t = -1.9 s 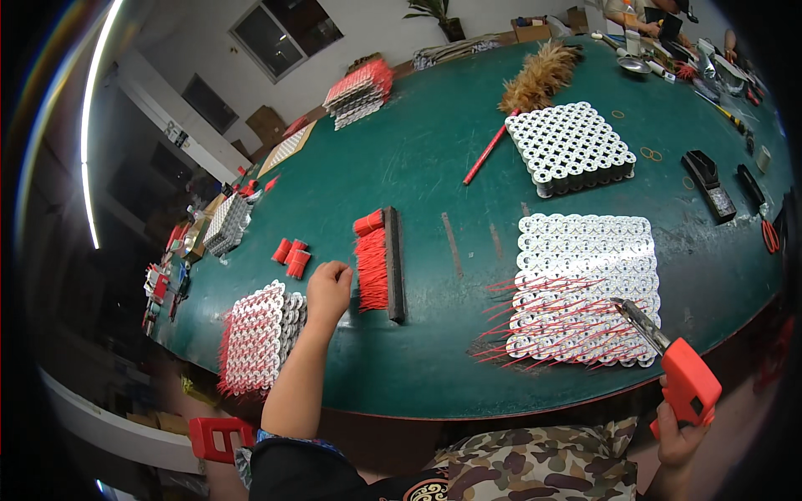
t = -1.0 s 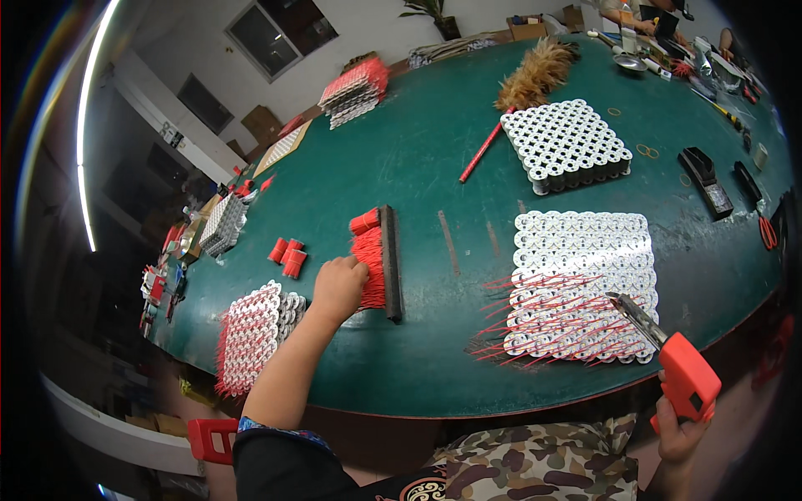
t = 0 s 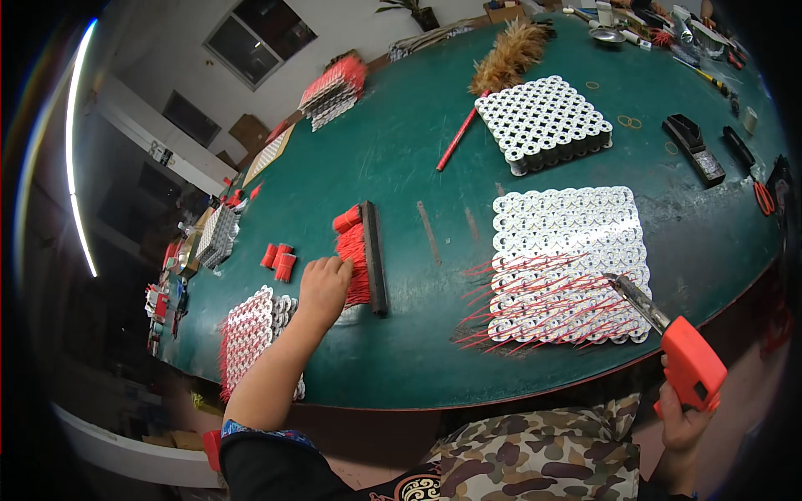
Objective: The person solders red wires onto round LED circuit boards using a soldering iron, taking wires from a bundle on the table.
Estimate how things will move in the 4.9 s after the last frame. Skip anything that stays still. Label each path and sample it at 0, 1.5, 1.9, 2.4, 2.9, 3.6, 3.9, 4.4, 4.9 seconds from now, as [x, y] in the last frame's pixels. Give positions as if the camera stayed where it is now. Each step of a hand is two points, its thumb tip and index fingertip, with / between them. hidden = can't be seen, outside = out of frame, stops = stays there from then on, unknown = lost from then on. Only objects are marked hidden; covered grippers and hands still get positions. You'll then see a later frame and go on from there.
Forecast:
orange-red soldering gun: [682, 349] [689, 348] [690, 348] [687, 353] [692, 323] [664, 335] [663, 335] [670, 335] [680, 333]
small bunch of red wires: [350, 271] [339, 276] [386, 249] [403, 261] [533, 246] [582, 272] stops
left hand: [343, 276]/[346, 269] [340, 277]/[334, 279] [367, 255]/[368, 252] [385, 266]/[386, 263] [511, 251]/[526, 241] [564, 285]/[574, 269] [565, 286]/[574, 269] [568, 283]/[574, 270] [565, 275]/[575, 263]
right hand: [666, 396]/[670, 374] [675, 392]/[681, 368] [673, 392]/[679, 369] [672, 386]/[681, 368] [679, 365]/[679, 351] [649, 374]/[671, 322] [648, 374]/[668, 323] [654, 374]/[673, 328] [659, 376]/[682, 331]

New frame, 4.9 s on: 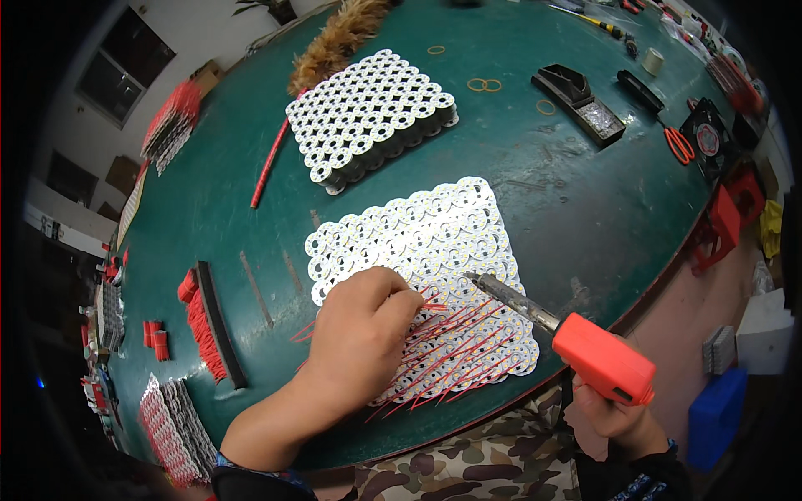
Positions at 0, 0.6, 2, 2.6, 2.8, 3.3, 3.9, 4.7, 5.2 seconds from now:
orange-red soldering gun: [585, 346] [572, 343] [583, 349] [577, 350] [591, 346] [605, 339] [590, 338] [602, 332] [590, 336]
small bunch of red wires: [427, 304] [453, 288] [461, 294] [462, 294] [462, 294] [470, 287] [479, 279] stops
left hand: [410, 315]/[417, 301] [426, 307]/[439, 290] [438, 318]/[449, 294] [437, 319]/[445, 299] [435, 319]/[445, 301] [442, 297]/[454, 287] [450, 298]/[468, 283] stops
right hand: [567, 396]/[587, 347] [563, 386]/[581, 337] [572, 391]/[594, 344] [570, 391]/[588, 343] [576, 391]/[595, 348] [590, 385]/[610, 341] [576, 384]/[598, 340] [584, 381]/[604, 336] [578, 379]/[598, 332]

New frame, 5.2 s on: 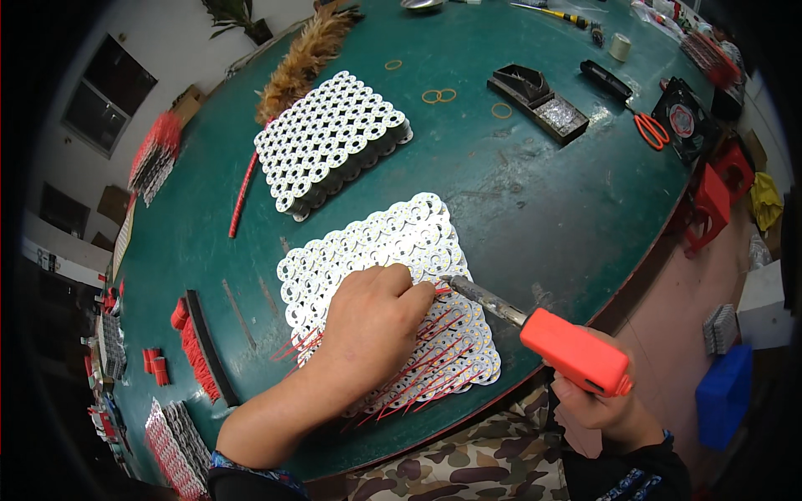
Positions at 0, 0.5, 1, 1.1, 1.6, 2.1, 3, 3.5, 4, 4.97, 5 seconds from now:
orange-red soldering gun: [558, 341] [559, 340] [559, 340] [554, 341] [550, 342] [570, 340] [568, 347] [564, 347] [565, 348] [549, 305] [544, 308]
small bunch of red wires: [440, 291] [439, 291] [440, 292] [439, 291] [438, 289] [438, 290] [447, 295] [447, 297] [447, 296] [314, 245] [315, 245]
left hand: [410, 309]/[425, 293] [407, 309]/[425, 293] [410, 310]/[413, 302] [409, 308]/[424, 295] [408, 307]/[422, 293] [409, 306]/[424, 294] [429, 315]/[432, 302] [427, 318]/[432, 302] [426, 319]/[431, 305] [310, 253]/[306, 251] [313, 254]/[308, 251]
right hand: [549, 384]/[564, 336] [553, 385]/[566, 334] [551, 385]/[569, 334] [546, 384]/[562, 335] [547, 384]/[563, 334] [561, 387]/[579, 337] [559, 389]/[576, 338] [557, 387]/[576, 338] [560, 391]/[573, 340] [546, 349]/[539, 300] [541, 352]/[534, 302]

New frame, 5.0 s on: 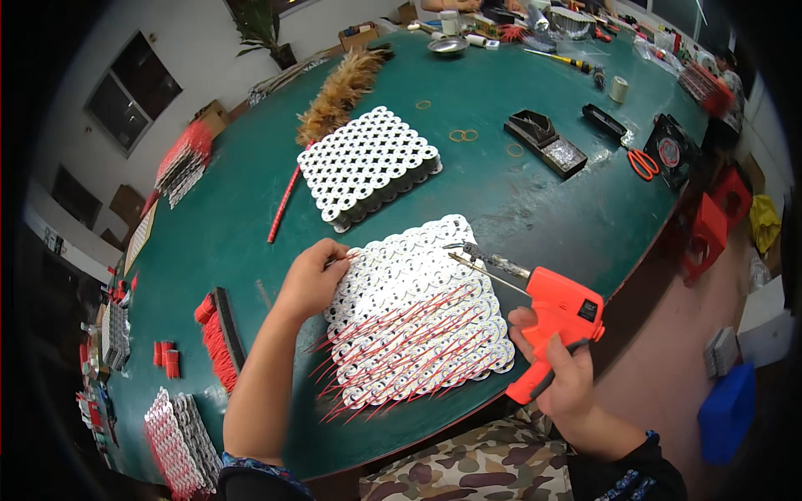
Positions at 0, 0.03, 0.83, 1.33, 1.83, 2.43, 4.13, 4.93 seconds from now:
orange-red soldering gun: [553, 303] [549, 306] [503, 319] [461, 317] [433, 369] [488, 331] [426, 388] [449, 389]
small bunch of red wires: [350, 256] [351, 255] [391, 372] [438, 388] [434, 405] [317, 346] [328, 357] [332, 359]
stack of white LED board panels with red leads: [415, 313] [416, 313] [405, 351] stops
left hand: [346, 262]/[342, 261] [349, 263]/[344, 260] [376, 375]/[376, 366] [424, 392]/[423, 387] [436, 411]/[439, 411] [308, 353]/[309, 345] [322, 374]/[320, 365] [328, 376]/[330, 366]
right hand: [552, 338]/[544, 301] [548, 340]/[541, 303] [465, 397]/[474, 352] [445, 388]/[462, 321] [437, 417]/[430, 363] [478, 399]/[473, 335] [441, 431]/[416, 385] [452, 429]/[438, 390]

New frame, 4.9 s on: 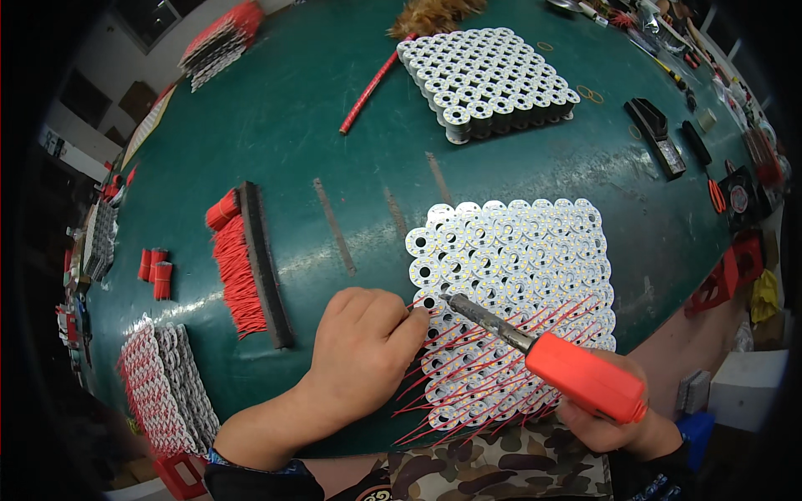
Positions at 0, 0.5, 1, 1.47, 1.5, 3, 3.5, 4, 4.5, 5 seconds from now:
orange-red soldering gun: [566, 366] [558, 372] [573, 368] [591, 357] [588, 356] [612, 347] [617, 340] [620, 348] [622, 352] [629, 355]
small bunch of red wires: [422, 308] [424, 309] [426, 310] [448, 303] [449, 302] hidden hidden hidden hidden hidden
left hand: [410, 331]/[420, 317] [411, 331]/[423, 317] [416, 329]/[424, 317] [425, 323]/[436, 306] [428, 322]/[438, 306] [409, 333]/[420, 319] [239, 302]/[238, 288] [237, 306]/[240, 296] [235, 304]/[239, 290] [226, 301]/[230, 293]
right hand: [554, 410]/[563, 367] [551, 417]/[558, 369] [558, 414]/[569, 370] [575, 400]/[577, 369] [575, 398]/[578, 367] [595, 392]/[593, 362] [608, 384]/[611, 348] [611, 395]/[614, 361] [615, 399]/[619, 362] [618, 400]/[626, 367]

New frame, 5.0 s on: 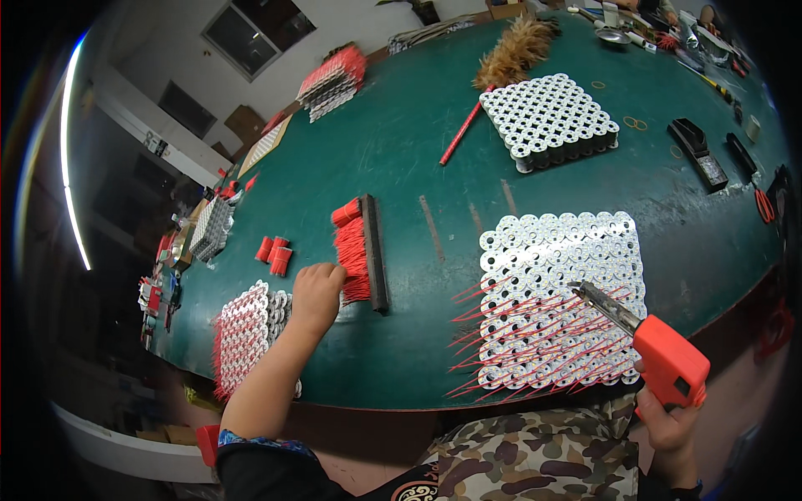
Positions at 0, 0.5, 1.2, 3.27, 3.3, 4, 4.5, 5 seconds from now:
orange-red soldering gun: [660, 349] [661, 350] [666, 349] [617, 339] [616, 339] [612, 343] [629, 333] [626, 334]
small bunch of red wires: [345, 276] [344, 271] [389, 258] [516, 296] [517, 296] [518, 296] [514, 295] [530, 286]
left hand: [337, 279]/[342, 274] [335, 280]/[337, 278] [370, 264]/[373, 260] [497, 312]/[507, 295] [498, 313]/[507, 295] [498, 312]/[507, 294] [496, 310]/[503, 292] [508, 305]/[518, 285]
right hand: [649, 397]/[656, 361] [645, 396]/[655, 371] [655, 396]/[661, 359] [605, 382]/[607, 350] [604, 381]/[607, 349] [603, 387]/[614, 333] [613, 376]/[617, 338] [612, 377]/[621, 338]

